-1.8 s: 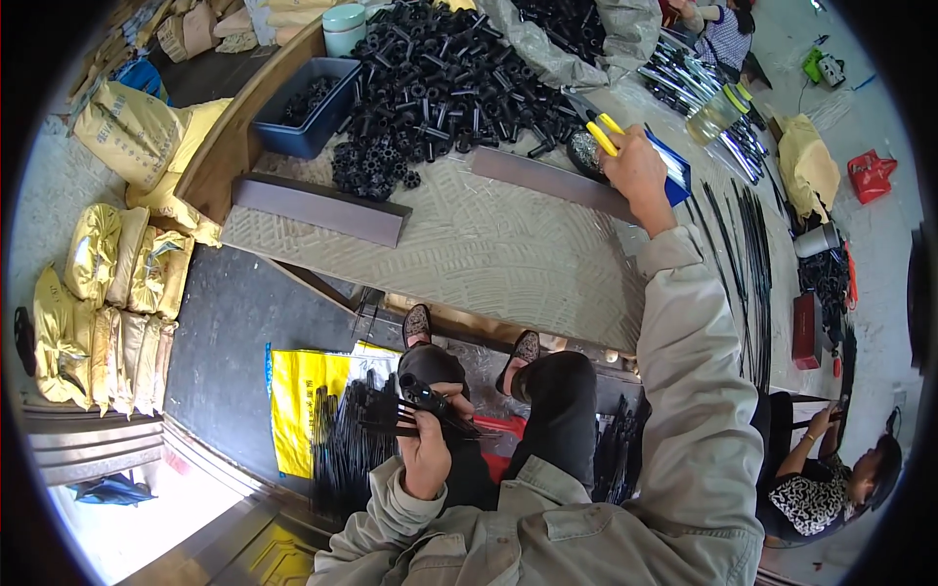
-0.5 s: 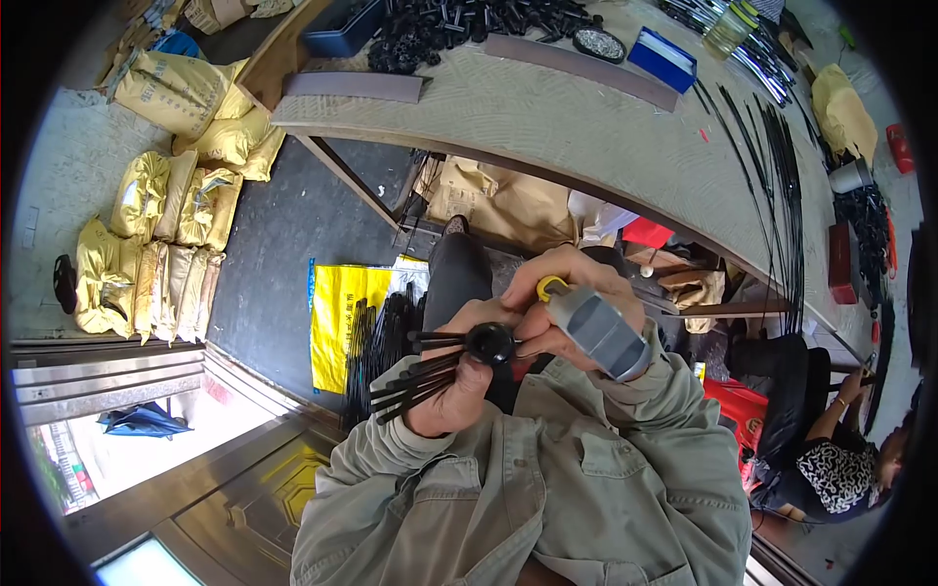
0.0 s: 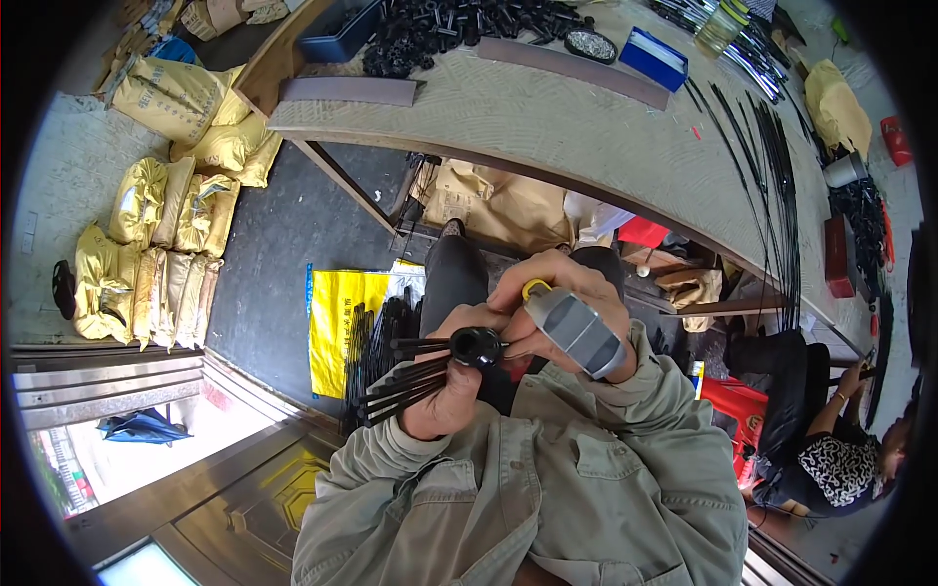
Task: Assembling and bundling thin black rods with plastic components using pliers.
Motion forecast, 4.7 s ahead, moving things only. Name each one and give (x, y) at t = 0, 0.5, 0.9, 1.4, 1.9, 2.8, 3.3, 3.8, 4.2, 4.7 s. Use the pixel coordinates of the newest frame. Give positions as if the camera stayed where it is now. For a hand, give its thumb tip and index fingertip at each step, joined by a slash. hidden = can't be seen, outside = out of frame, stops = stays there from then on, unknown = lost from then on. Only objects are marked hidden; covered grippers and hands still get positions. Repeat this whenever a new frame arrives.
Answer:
yellow-handled pliers: (569, 322) (599, 287) (544, 309) (524, 294) (512, 308) (582, 217) (634, 147) stops
black rod bundle with plastic hub: (451, 360) (446, 350) (396, 309) (405, 302) (398, 304) (429, 257) (468, 266) (545, 266) (531, 236) (496, 241)
left hand: (459, 360)/(503, 320) (461, 354)/(498, 308) (412, 327)/(473, 286) (417, 314)/(477, 282) (409, 319)/(462, 275) (458, 274)/(483, 256) (263, 241)/(293, 217) (551, 274)/(547, 227) (536, 245)/(528, 212) (514, 266)/(523, 247)
right hand: (509, 355)/(506, 317) (497, 338)/(501, 322) (590, 314)/(577, 292) (589, 272)/(567, 233) (566, 309)/(552, 288) (610, 243)/(606, 214) (550, 337)/(519, 279) (508, 295)/(506, 282) (543, 252)/(551, 235) (466, 95)/(469, 94)

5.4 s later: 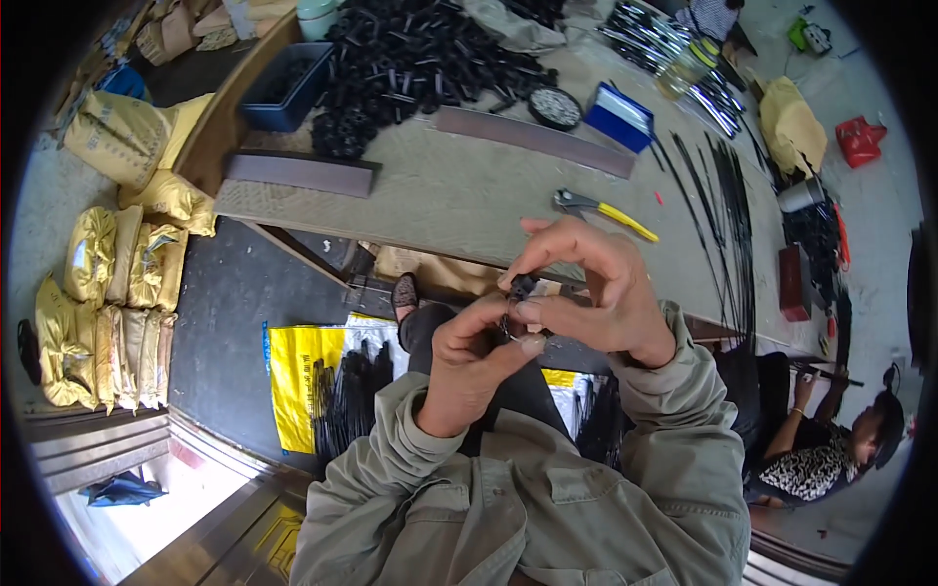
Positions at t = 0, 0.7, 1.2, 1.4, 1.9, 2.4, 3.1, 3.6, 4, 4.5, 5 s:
black rod bundle with plastic hub: (513, 325) (568, 331) (553, 330) (533, 357) (490, 408) (489, 450) (462, 436) (445, 385) (425, 427) (449, 445) (455, 422)
black plastic end cap: (522, 287) (584, 319) (555, 317) (532, 346) (488, 400) (488, 446) (457, 433) (438, 381) (417, 433) (450, 448) (450, 416)
left hand: (532, 349)/(526, 313) (566, 353)/(561, 319) (547, 344)/(536, 305) (531, 370)/(524, 334) (488, 425)/(488, 389) (484, 463)/(492, 427) (450, 443)/(444, 420) (437, 400)/(426, 365) (428, 441)/(411, 393) (483, 464)/(469, 426) (439, 439)/(475, 400)
right hand: (528, 312)/(523, 274) (576, 334)/(588, 314) (564, 326)/(582, 299) (537, 379)/(544, 352) (489, 436)/(510, 406) (498, 465)/(511, 429) (466, 445)/(486, 411) (451, 406)/(454, 376) (452, 419)/(449, 403) (463, 425)/(454, 419) (595, 229)/(610, 217)

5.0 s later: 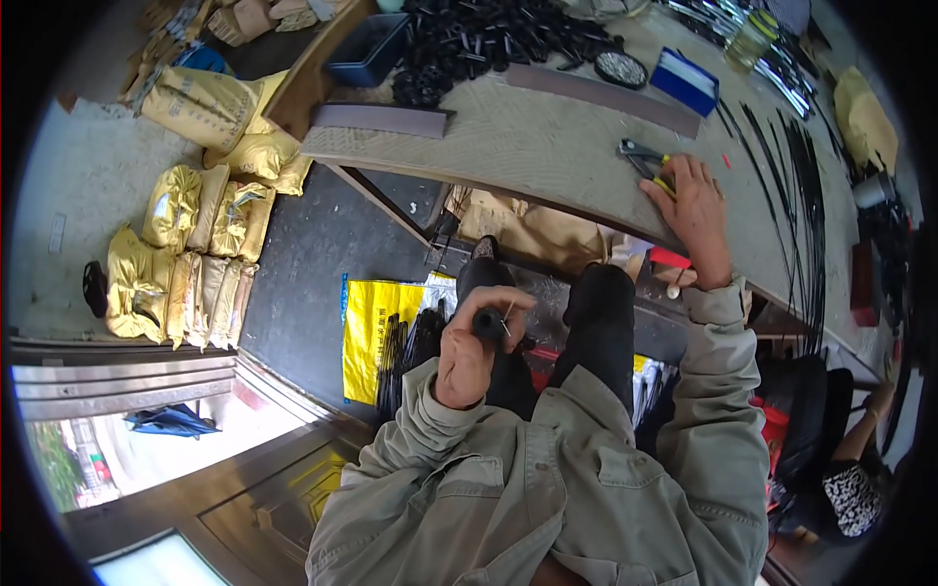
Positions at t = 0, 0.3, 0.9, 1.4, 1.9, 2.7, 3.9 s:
yellow-handled pliers: (652, 166) (683, 141) (598, 288) (563, 320) (575, 309) (571, 385) (565, 340)
black rod bundle with plastic hub: (491, 328) (473, 337) (482, 331) (488, 329) (491, 324) (506, 379) (507, 348)
black plastic end cap: (487, 321) (468, 332) (477, 326) (484, 325) (486, 320) (496, 379) (501, 347)
left hand: (469, 336)/(517, 315) (459, 356)/(506, 329) (471, 342)/(498, 316) (478, 344)/(503, 305) (482, 335)/(513, 304) (526, 432)/(542, 347) (541, 377)/(534, 318)
right hand: (657, 179)/(671, 168) (680, 170)/(688, 165) (588, 271)/(575, 265) (561, 318)/(558, 313) (575, 310)/(580, 307) (613, 412)/(590, 364) (615, 353)/(599, 316)

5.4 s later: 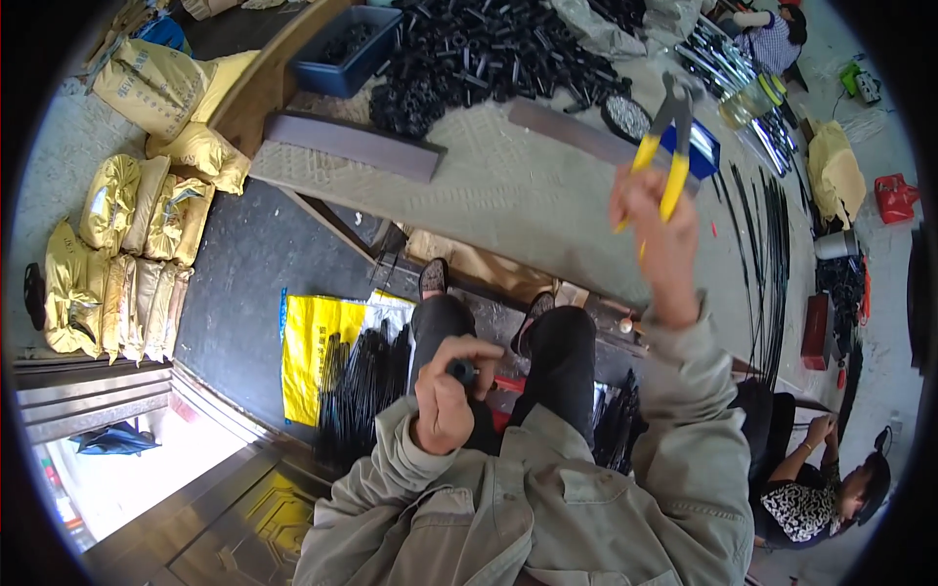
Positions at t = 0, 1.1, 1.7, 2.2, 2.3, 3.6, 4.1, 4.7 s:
yellow-handled pliers: (667, 146) (593, 447) (537, 446) (536, 432) (530, 426) (705, 266) stops
black rod bundle with plastic hub: (465, 377) (479, 468) (467, 457) (466, 447) (465, 442) (250, 436) (393, 361) hidden
black plastic end cap: (460, 371) (474, 465) (462, 453) (460, 443) (460, 439) (240, 433) hidden hidden
bundle of thin black rods: (775, 264) (775, 264) (775, 264) (775, 264) (775, 264) hidden (779, 293) (776, 273)
left hand: (441, 378)/(493, 349) (465, 494)/(496, 431) (445, 483)/(491, 412) (447, 473)/(482, 395) (453, 470)/(480, 391) (247, 452)/(225, 401) (392, 325)/(381, 306) (462, 353)/(458, 333)
right hand: (629, 193)/(628, 203) (514, 462)/(519, 456) (585, 420)/(570, 405) (603, 419)/(590, 396) (593, 417)/(579, 396) (714, 288)/(720, 261) (758, 296)/(783, 297) (779, 295)/(778, 296)

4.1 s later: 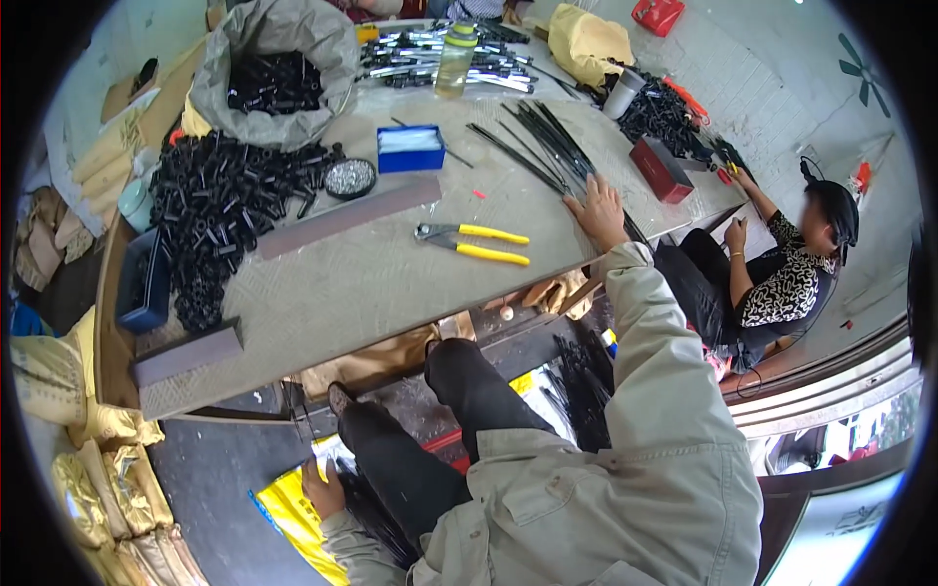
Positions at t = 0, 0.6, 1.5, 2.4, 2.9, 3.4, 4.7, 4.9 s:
bundle of thin black rods: (586, 179) (575, 166) (610, 43) (211, 246) (277, 388) (350, 324) (336, 309) (318, 297)
left hand: (327, 466)/(310, 459) (381, 448)/(367, 436) (394, 454)/(380, 445) (249, 190)/(277, 173) (299, 319)/(316, 263) (333, 290)/(351, 246) (325, 274)/(305, 230) (334, 266)/(315, 223)
right hand: (566, 200)/(588, 179) (585, 181)/(586, 182) (609, 3)/(612, 12) (394, 309)/(375, 267) (358, 369)/(347, 373) (383, 346)/(359, 346) (570, 72)/(568, 76) (573, 179)/(580, 183)

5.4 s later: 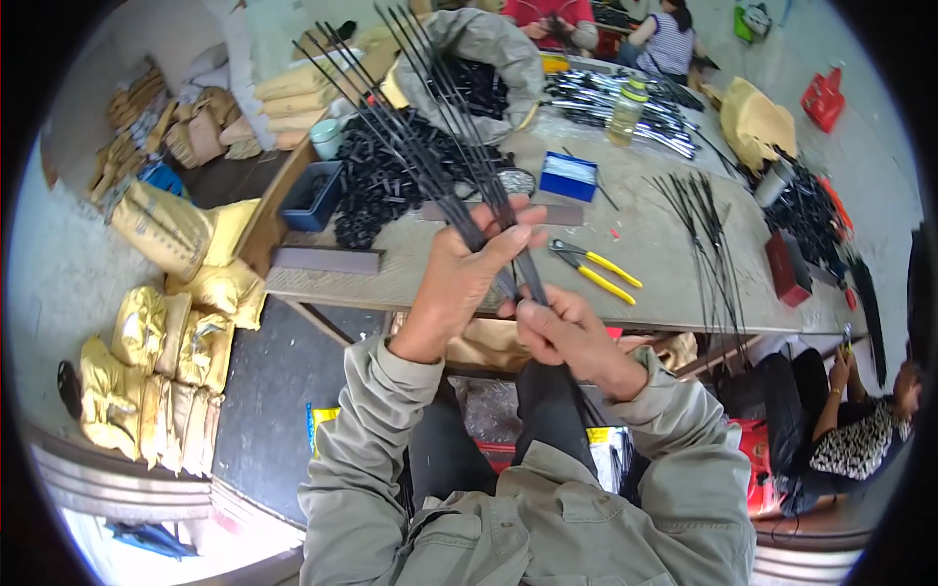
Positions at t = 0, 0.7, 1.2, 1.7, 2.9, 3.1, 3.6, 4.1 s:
bundle of thin black rods: (484, 227) (452, 234) (446, 282) (460, 295) (472, 289) stops
left hand: (521, 242)/(517, 211) (480, 222)/(488, 200) (469, 194)/(484, 170) (467, 339)/(482, 269) (473, 313)/(488, 268) (469, 311)/(486, 267) (461, 298)/(483, 266) (455, 293)/(482, 266)
right hand: (532, 306)/(510, 306) (503, 346)/(475, 346) (465, 364)/(450, 357) (466, 358)/(463, 355) (583, 172)/(580, 171) (577, 164)/(573, 161) (527, 201)/(518, 199) (521, 198)/(513, 196)

